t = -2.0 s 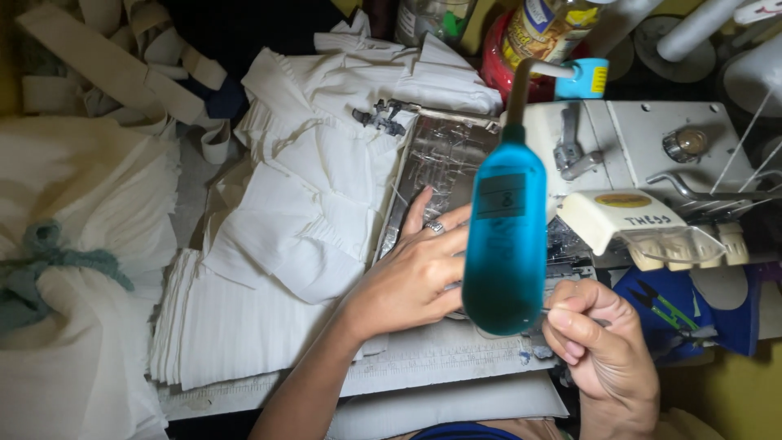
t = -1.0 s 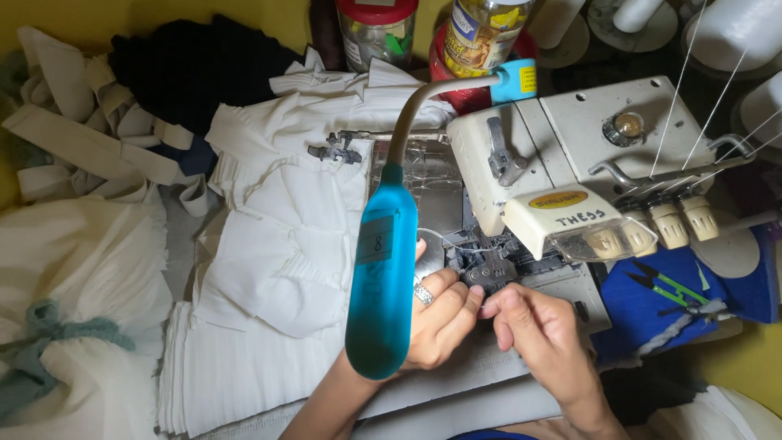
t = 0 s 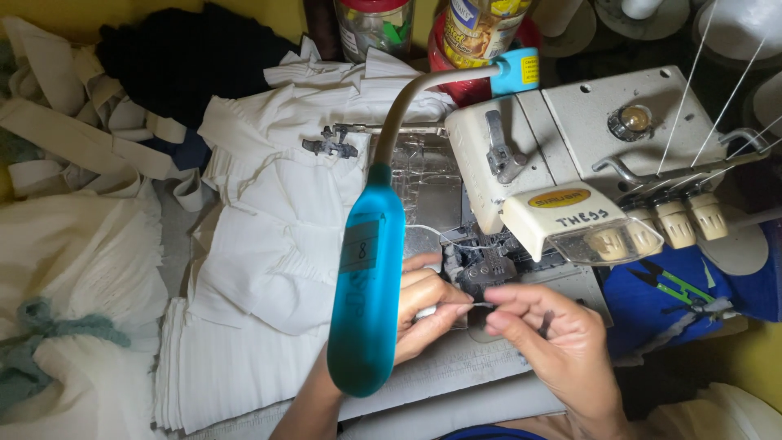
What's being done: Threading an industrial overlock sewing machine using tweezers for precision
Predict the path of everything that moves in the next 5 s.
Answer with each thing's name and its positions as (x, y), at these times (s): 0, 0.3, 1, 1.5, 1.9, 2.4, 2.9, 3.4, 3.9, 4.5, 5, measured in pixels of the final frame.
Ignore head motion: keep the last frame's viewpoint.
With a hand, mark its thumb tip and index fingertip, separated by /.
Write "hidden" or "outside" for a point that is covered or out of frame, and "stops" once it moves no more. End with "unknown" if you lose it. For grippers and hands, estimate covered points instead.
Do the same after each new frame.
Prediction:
metal tweezers: (545, 321) (539, 330) (548, 288) (533, 290) (526, 292) (516, 289) (515, 287) (499, 292) (513, 285) (557, 302) (497, 289)
white thread strand: (477, 304) (470, 295) (472, 289) (471, 289) (470, 290) (457, 273) (478, 260) (467, 277) (475, 266) (464, 266) (439, 261)
left hand: (466, 308)/(463, 307) (457, 295)/(461, 295) (458, 289)/(458, 292) (458, 288)/(461, 293) (458, 289)/(459, 292) (450, 283)/(462, 258) (447, 290)/(444, 278) (458, 312)/(462, 300) (442, 293)/(457, 286) (442, 264)/(432, 286) (449, 303)/(456, 298)
right hand: (498, 316)/(493, 295) (561, 303)/(521, 303) (535, 300)/(543, 294) (530, 298)/(533, 290) (527, 299)/(531, 292) (520, 298)/(526, 294) (496, 272)/(498, 277) (511, 308)/(521, 299) (524, 300)/(525, 277) (561, 313)/(550, 283) (518, 312)/(522, 290)

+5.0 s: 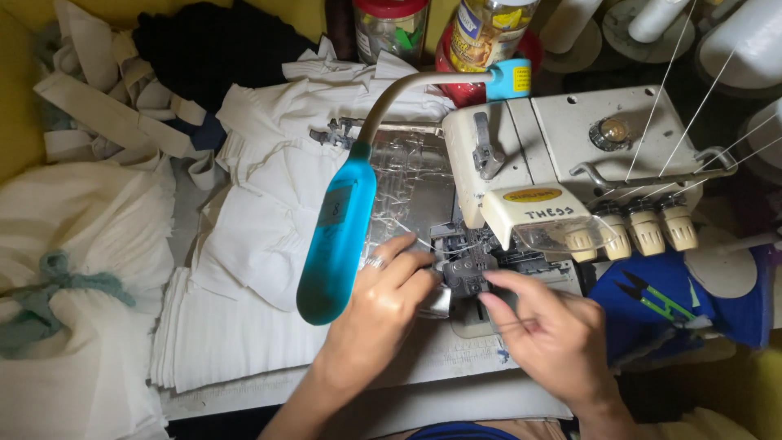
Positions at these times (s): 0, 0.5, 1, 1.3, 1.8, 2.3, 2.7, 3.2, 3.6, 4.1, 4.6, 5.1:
metal tweezers: (476, 276) (426, 261) (571, 347) (593, 354) (525, 302) (517, 305) (528, 296) (522, 296) (525, 297) (530, 288) (484, 277) (483, 280)
white thread strand: (423, 243) (408, 240) (458, 273) (492, 295) (475, 277) (462, 272) (461, 275) (463, 277) (463, 280) (452, 272) (441, 263) (445, 267)
left hand: (428, 282)/(435, 279) (417, 306)/(414, 305) (422, 294)/(424, 292) (472, 288)/(479, 281) (473, 276)/(492, 246) (454, 269)/(458, 270) (449, 267)/(455, 271) (448, 274)/(453, 274) (449, 274)/(450, 278) (437, 254)/(446, 258) (427, 245)/(417, 244) (434, 250)/(436, 256)
right hand: (491, 297)/(496, 276) (441, 260)/(435, 255) (563, 353)/(550, 326) (545, 329)/(542, 314) (484, 281)/(478, 286) (478, 279)/(472, 273) (502, 270)/(461, 287) (471, 284)/(468, 284) (474, 290)/(475, 276) (530, 301)/(525, 279) (487, 286)/(484, 274) (482, 286)/(477, 275)

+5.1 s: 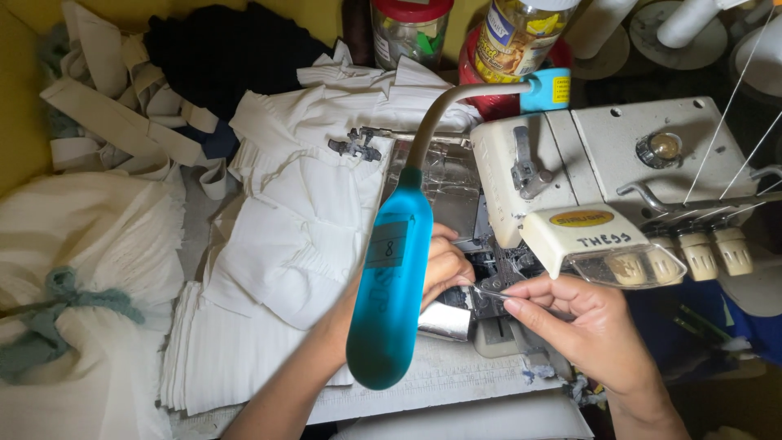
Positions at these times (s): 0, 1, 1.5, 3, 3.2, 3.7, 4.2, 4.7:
metal tweezers: (513, 301) (512, 296) hidden (477, 263) (472, 263) hidden hidden hidden
white thread strand: (474, 288) (486, 265) hidden hidden hidden hidden hidden hidden
left hand: (466, 272)/(467, 278) (453, 289)/(471, 274) (443, 292)/(449, 268) (437, 294)/(438, 266) stops
right hand: (512, 308)/(506, 295) (500, 281)/(500, 286) (511, 295)/(521, 309) (480, 266)/(484, 287) (477, 262)/(480, 284) (480, 264)/(480, 293) (478, 262)/(477, 294) (482, 261)/(487, 299)

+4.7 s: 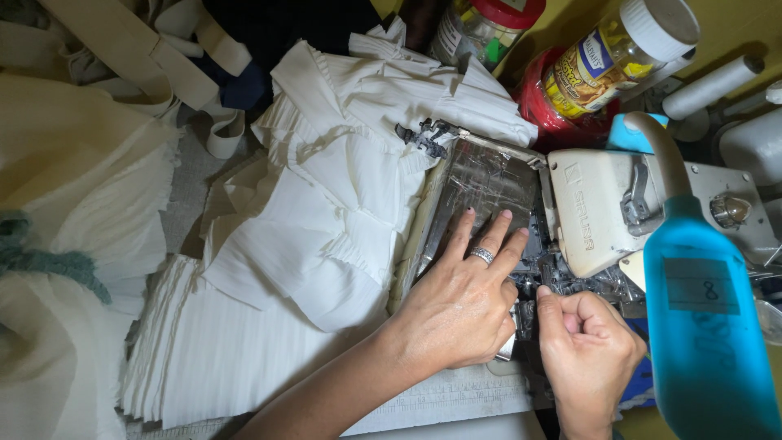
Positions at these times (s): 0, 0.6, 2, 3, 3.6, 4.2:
metal tweezers: hidden hidden (550, 320) (596, 371) (608, 365) (621, 358)
white thread strand: hidden hidden (522, 305) hidden hidden (557, 327)
left hand: (510, 317)/(506, 284) (511, 315)/(506, 281) (510, 304)/(547, 282) (553, 324)/(543, 329) (588, 340)/(581, 344) (574, 348)/(577, 322)
right hand: (549, 286)/(554, 325) (548, 288)/(548, 321) (562, 318)/(588, 324) (604, 374)/(589, 335) (561, 340)/(540, 361) (569, 340)/(568, 337)

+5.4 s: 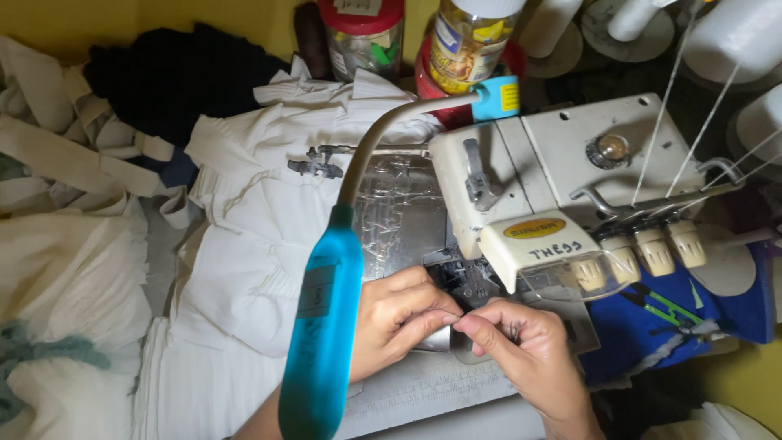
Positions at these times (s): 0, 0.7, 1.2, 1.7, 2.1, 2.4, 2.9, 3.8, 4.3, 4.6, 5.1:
metal tweezers: (516, 332) (511, 333) (511, 335) (511, 337) (518, 339) hidden hidden (568, 354) (520, 322) (519, 324) (508, 331)
left hand: (449, 314)/(459, 315) (446, 323)/(455, 326) (445, 319)/(454, 321) (446, 321)/(454, 323) (452, 326)/(463, 317) (455, 321)/(458, 324) (449, 319)/(455, 321) (437, 306)/(438, 312) (442, 315)/(439, 323) stops
right hand: (462, 323)/(466, 345) (470, 320)/(460, 332) (488, 313)/(466, 322) (469, 322)/(454, 326) (466, 327)/(469, 321) (467, 326)/(468, 323) (467, 331)/(470, 321) (532, 356)/(554, 348) (525, 323)/(534, 320) (500, 334)/(532, 317) (489, 338)/(509, 319)

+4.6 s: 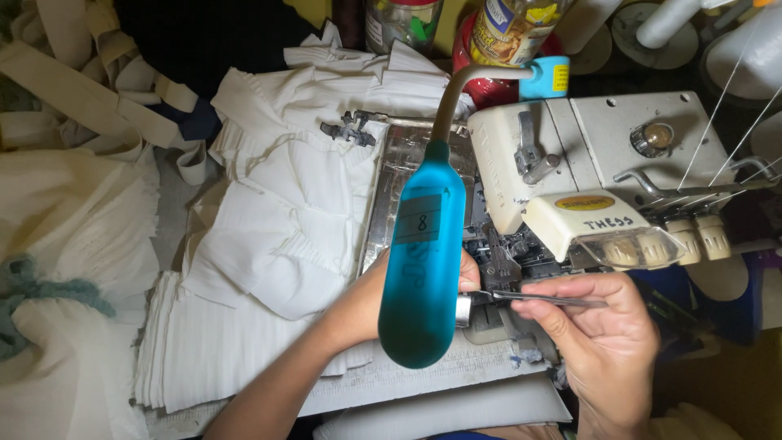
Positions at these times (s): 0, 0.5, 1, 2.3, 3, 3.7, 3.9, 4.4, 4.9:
metal tweezers: (550, 298) (538, 304) (536, 302) (602, 322) (547, 281) (540, 282) stops
left hand: (474, 288)/(469, 293) (475, 286)/(470, 293) (478, 285)/(471, 295) (461, 297)/(466, 288) (458, 286)/(448, 280) (463, 291)/(447, 284) (461, 289)/(451, 285) (464, 290)/(459, 283) (461, 288)/(450, 286)
right hand: (529, 308)/(563, 293) (518, 311)/(542, 292) (514, 307)/(533, 305) (585, 329)/(596, 316) (528, 292)/(537, 279) (515, 289)/(524, 273) (514, 288)/(522, 274) (517, 290)/(526, 277) (512, 289)/(519, 277)

